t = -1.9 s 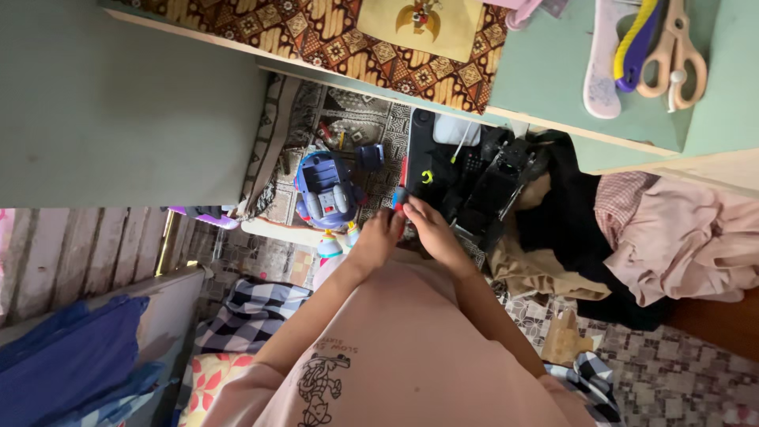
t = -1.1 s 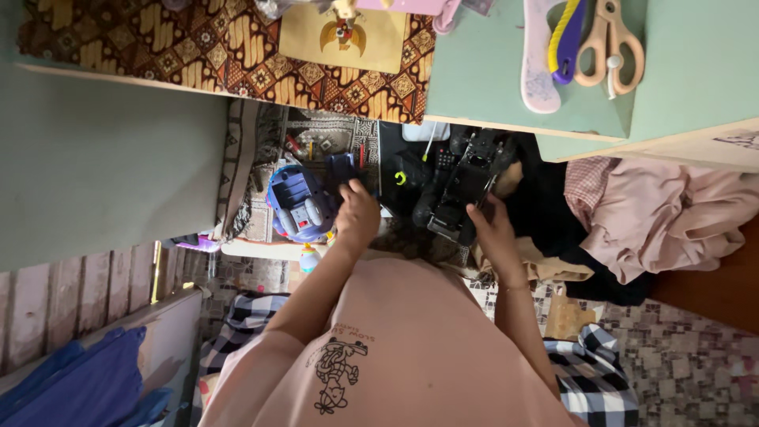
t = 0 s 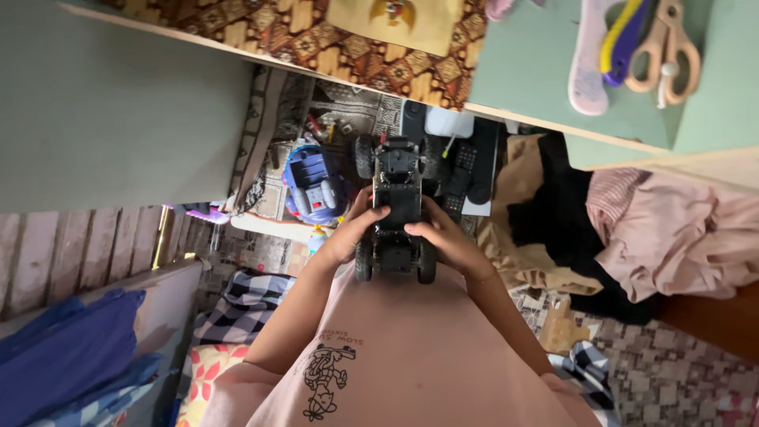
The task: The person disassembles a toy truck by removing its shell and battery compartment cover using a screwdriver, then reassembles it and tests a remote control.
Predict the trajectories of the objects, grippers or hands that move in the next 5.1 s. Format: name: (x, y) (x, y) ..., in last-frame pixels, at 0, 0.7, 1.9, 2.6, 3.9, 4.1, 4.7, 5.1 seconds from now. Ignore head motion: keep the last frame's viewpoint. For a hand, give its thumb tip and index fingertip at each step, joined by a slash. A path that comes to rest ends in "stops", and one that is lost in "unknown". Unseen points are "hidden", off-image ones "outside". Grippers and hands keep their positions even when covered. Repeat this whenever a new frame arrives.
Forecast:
black toy truck: (396, 206) (305, 229) (342, 234) (367, 243) (368, 264) stops
blue battery pack: (386, 191) (386, 191) (405, 191) (387, 237) (402, 256) (400, 255) (402, 264) (408, 262)
left hand: (384, 210)/(386, 187) (295, 243)/(297, 217) (331, 255)/(325, 206) (355, 240)/(331, 208) (359, 271)/(332, 218) (362, 271)/(335, 226) (368, 273)/(330, 223) (368, 273)/(327, 220)
right hand: (408, 227)/(404, 197) (414, 187)/(439, 154) (414, 184)/(421, 186) (377, 245)/(371, 213) (378, 249)/(372, 243) (371, 252)/(369, 244) (391, 253)/(402, 242) (391, 257)/(402, 251)

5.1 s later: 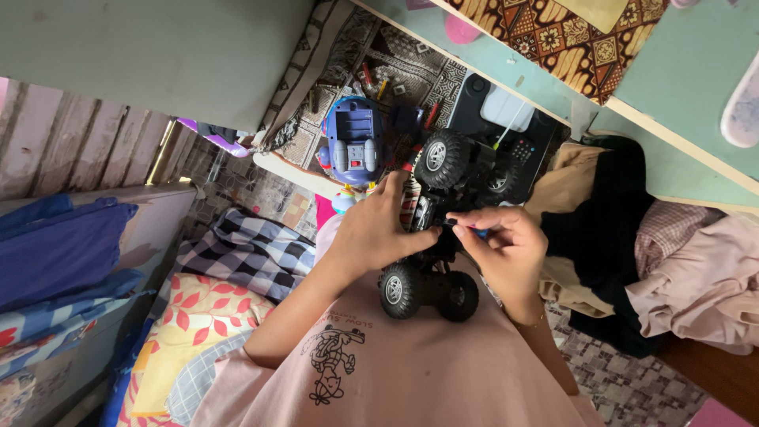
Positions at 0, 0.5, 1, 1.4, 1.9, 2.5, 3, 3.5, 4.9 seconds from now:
black toy truck: (439, 225) (438, 225) (439, 224) (440, 225) (439, 226) (440, 219) (437, 212) (436, 209) (363, 190)
blue battery pack: (479, 236) (481, 239) (460, 251) (460, 249) (464, 250) (472, 248) (448, 216) (439, 219) (365, 191)
left hand: (436, 237)/(399, 170) (434, 236)/(398, 173) (439, 238)/(398, 172) (445, 238)/(396, 173) (442, 239)/(397, 174) (435, 229)/(402, 169) (428, 221)/(406, 169) (426, 213)/(407, 169) (354, 186)/(360, 156)
right hand: (461, 227)/(479, 223) (459, 228)/(474, 218) (458, 226)/(476, 220) (460, 220)/(478, 218) (454, 218)/(466, 217) (469, 238)/(480, 208) (450, 211)/(467, 197) (449, 222)/(456, 204) (461, 186)/(453, 182)

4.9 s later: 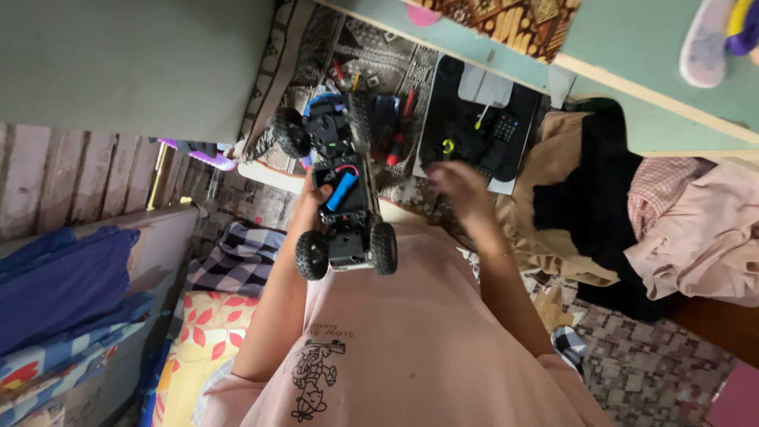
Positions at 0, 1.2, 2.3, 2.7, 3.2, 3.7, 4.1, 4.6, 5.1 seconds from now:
black toy truck: (339, 190) (365, 191) (399, 197) (401, 199) (400, 199) (402, 201) (402, 203) (402, 205) (399, 209)
blue battery pack: (342, 191) (366, 193) hidden hidden hidden (409, 195) hidden hidden hidden
black battery cover: hidden (470, 179) (392, 198) (390, 198) (393, 202) (395, 213) stops
left hand: (329, 187)/(333, 156) (356, 189)/(352, 156) (378, 199)/(380, 162) (375, 198)/(380, 162) (374, 201)/(375, 161) (374, 205)/(377, 166) (377, 207)/(381, 165) (376, 205)/(379, 167) (389, 213)/(378, 160)
right hand: (437, 173)/(429, 169) (481, 185)/(488, 185) (386, 231)/(388, 223) (397, 215)/(390, 203) (396, 212)/(400, 177) (405, 212)/(413, 187) (410, 206)/(414, 182) (404, 212)/(403, 179) (410, 201)/(441, 174)

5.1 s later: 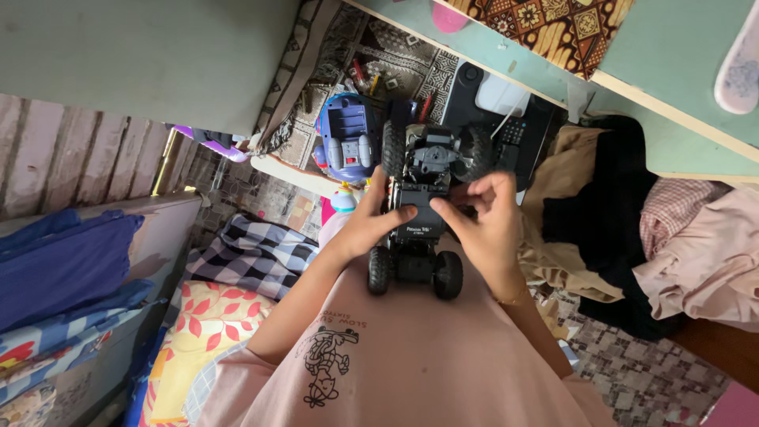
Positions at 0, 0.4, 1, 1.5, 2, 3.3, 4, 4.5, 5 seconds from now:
right hand: (436, 203)/(469, 178) (437, 201)/(443, 186) (433, 209)/(468, 180) (433, 202)/(445, 168) (429, 211)/(460, 208) (442, 224)/(452, 201) (443, 214)/(442, 194) (431, 211)/(435, 189) (436, 200)/(457, 159)

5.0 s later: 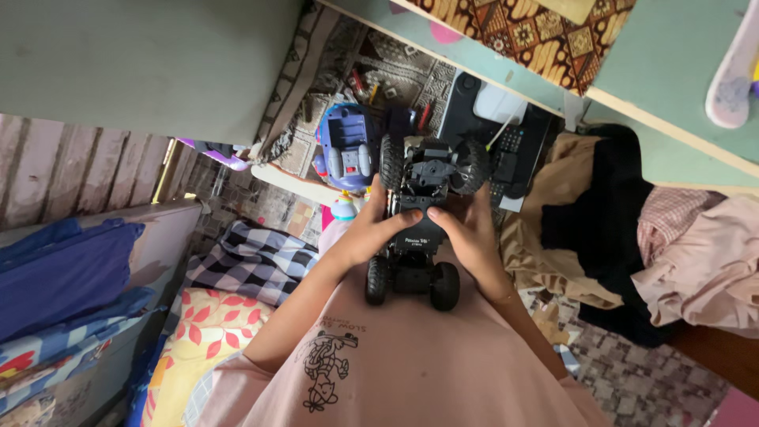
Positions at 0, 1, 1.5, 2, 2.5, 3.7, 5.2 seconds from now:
black toy truck: (420, 219) (338, 191) (339, 198) (352, 195) (361, 191) (404, 204) (357, 192)
black battery cover: (419, 225) (342, 199) (342, 202) (353, 200) (362, 196) (407, 206) (360, 194)
purple battery cover: (400, 120) (399, 108) (436, 80) (410, 80) (398, 87) stops
left hand: (417, 217)/(403, 169) (335, 194)/(325, 169) (336, 196)/(326, 165) (348, 196)/(338, 167) (359, 193)/(333, 146) (407, 207)/(378, 165) (350, 190)/(335, 163)
right hand: (434, 211)/(455, 170) (404, 124)/(414, 89) (437, 90)/(440, 96) (416, 113)/(414, 102) (432, 103)/(434, 100) (408, 186)/(416, 183) (435, 132)/(434, 116)

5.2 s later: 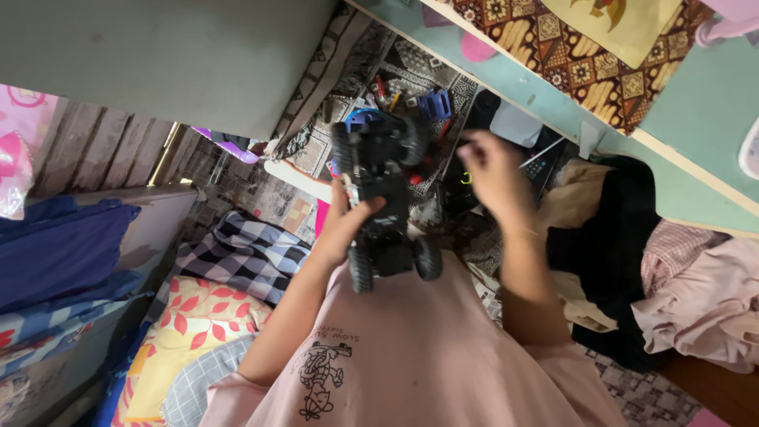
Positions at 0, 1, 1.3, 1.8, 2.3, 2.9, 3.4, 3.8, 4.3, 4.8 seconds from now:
black toy truck: (383, 204) (418, 217) (427, 224) (427, 223) (428, 222) (427, 221) (426, 221) (428, 220) (425, 221) (419, 217)
black battery cover: (385, 206) (420, 218) (428, 226) (428, 226) (429, 224) (428, 223) (429, 224) (429, 222) (426, 224) (421, 217)
red and black screwdriver: (425, 164) (549, 193) (519, 197) (518, 201) (517, 202) (507, 206) (510, 206) (500, 212) (481, 197) (479, 202)
left hand: (377, 202)/(362, 174) (415, 217)/(399, 184) (422, 223)/(403, 183) (423, 223)/(403, 184) (425, 222)/(403, 182) (423, 220)/(402, 181) (424, 220)/(403, 184) (424, 220)/(399, 181) (425, 221)/(398, 185) (415, 216)/(392, 183)
right hand: (463, 152)/(463, 137) (551, 203)/(582, 171) (507, 208)/(541, 178) (506, 215)/(541, 179) (504, 213)/(538, 179) (497, 220)/(529, 182) (500, 219)/(533, 186) (472, 215)/(527, 192) (501, 197)/(493, 170) (474, 203)/(487, 185)

